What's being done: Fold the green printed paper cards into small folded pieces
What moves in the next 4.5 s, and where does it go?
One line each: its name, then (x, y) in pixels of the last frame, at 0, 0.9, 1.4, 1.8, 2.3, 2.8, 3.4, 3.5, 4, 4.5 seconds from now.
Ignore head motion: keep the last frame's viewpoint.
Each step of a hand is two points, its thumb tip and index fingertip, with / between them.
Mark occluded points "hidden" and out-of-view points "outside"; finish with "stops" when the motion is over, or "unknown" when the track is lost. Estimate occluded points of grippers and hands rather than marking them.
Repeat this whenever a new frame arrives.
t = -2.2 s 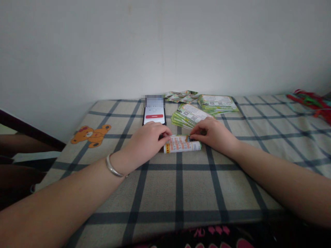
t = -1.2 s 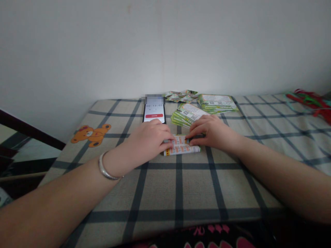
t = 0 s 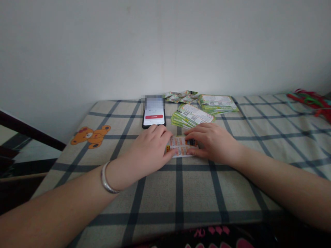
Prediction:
left hand: (176, 149)/(171, 139) (174, 145)/(167, 140) (175, 145)/(171, 144) (174, 145)/(174, 141) (173, 139)/(173, 139) (171, 137)/(173, 134) (169, 135)/(169, 134) stops
right hand: (188, 150)/(187, 141) (185, 152)/(185, 142) (184, 150)/(184, 143) (188, 141)/(186, 141) (187, 140)/(185, 136) (190, 138)/(188, 133) (192, 135)/(192, 134) (192, 135)/(193, 134) (191, 136)/(191, 135) (190, 137)/(190, 135)

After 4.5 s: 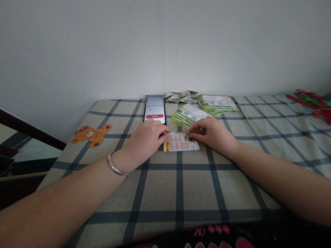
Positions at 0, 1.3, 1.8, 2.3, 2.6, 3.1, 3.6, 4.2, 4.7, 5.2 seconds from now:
left hand: (169, 135)/(169, 133) (173, 147)/(173, 138) (170, 148)/(170, 139) (174, 149)/(180, 154) (174, 149)/(179, 154) (176, 150)/(178, 154) (169, 151)/(172, 155) (162, 148)/(164, 157) (158, 147)/(163, 158) (157, 150)/(161, 159)
right hand: (190, 135)/(190, 134) (187, 144)/(189, 139) (186, 145)/(189, 140) (186, 150)/(183, 151) (187, 151)/(181, 155) (188, 154)/(181, 155) (194, 154)/(190, 157) (201, 152)/(198, 157) (206, 149)/(201, 157) (206, 147)/(202, 155)

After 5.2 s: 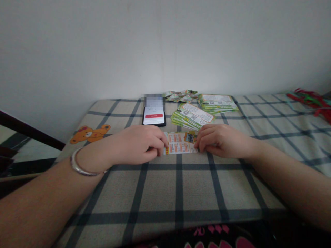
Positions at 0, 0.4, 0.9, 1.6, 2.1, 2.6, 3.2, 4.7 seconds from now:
printed paper card with red and yellow markings: (181, 143) (180, 143) (181, 142) (182, 142) (186, 143) (189, 145) (188, 144) (186, 147)
left hand: (156, 150)/(159, 160) (169, 154)/(171, 150) (171, 150)/(170, 150) (170, 145)/(171, 146) (172, 149)/(181, 151) (173, 149)/(183, 151) (175, 147)/(180, 139) (176, 143)/(176, 143)
right hand: (206, 147)/(202, 155) (198, 153)/(191, 151) (198, 154)/(189, 148) (196, 153)/(188, 153) (196, 157)/(190, 156) (198, 159)/(189, 156) (192, 145)/(189, 145) (185, 143)/(186, 141)

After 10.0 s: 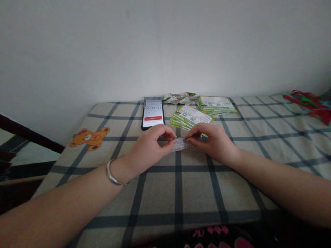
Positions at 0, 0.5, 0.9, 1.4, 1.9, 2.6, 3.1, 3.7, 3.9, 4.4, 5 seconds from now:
left hand: (172, 140)/(174, 140) (173, 138)/(174, 136) (174, 139)/(175, 138) (173, 142)/(176, 141) (172, 143)/(175, 144) (174, 143)/(176, 143) (172, 148)/(176, 150) (167, 151)/(172, 154) (161, 152)/(176, 157) (159, 159)/(176, 161) (159, 161)/(172, 165)
right hand: (189, 140)/(188, 140) (188, 138)/(188, 137) (187, 137)/(187, 137) (188, 139)/(186, 139) (185, 141)/(184, 142) (185, 142)/(184, 139) (185, 141)/(185, 141) (183, 158)/(176, 156) stops

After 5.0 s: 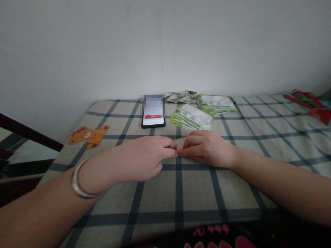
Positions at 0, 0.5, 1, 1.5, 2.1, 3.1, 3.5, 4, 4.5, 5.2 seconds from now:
printed paper card with red and yellow markings: (181, 146) (181, 146) (182, 146) (184, 145) (185, 146) (184, 145) (185, 145) (186, 142) (186, 132) (183, 138)
left hand: (160, 159)/(173, 163) (162, 156)/(171, 161) (165, 155)/(173, 160) (165, 154)/(177, 157) (167, 154)/(180, 156) (165, 153)/(176, 157) (171, 147)/(174, 150) (175, 144)/(178, 135) (178, 143)/(180, 129) (174, 139)/(181, 134)
right hand: (185, 157)/(177, 156) (186, 159)/(179, 158) (188, 157)/(184, 157) (195, 155)/(193, 157) (201, 153)/(198, 156) (202, 149)/(201, 151) (191, 153)/(184, 138) (193, 143)/(183, 132) (198, 136)/(192, 137) (195, 146)/(187, 146)

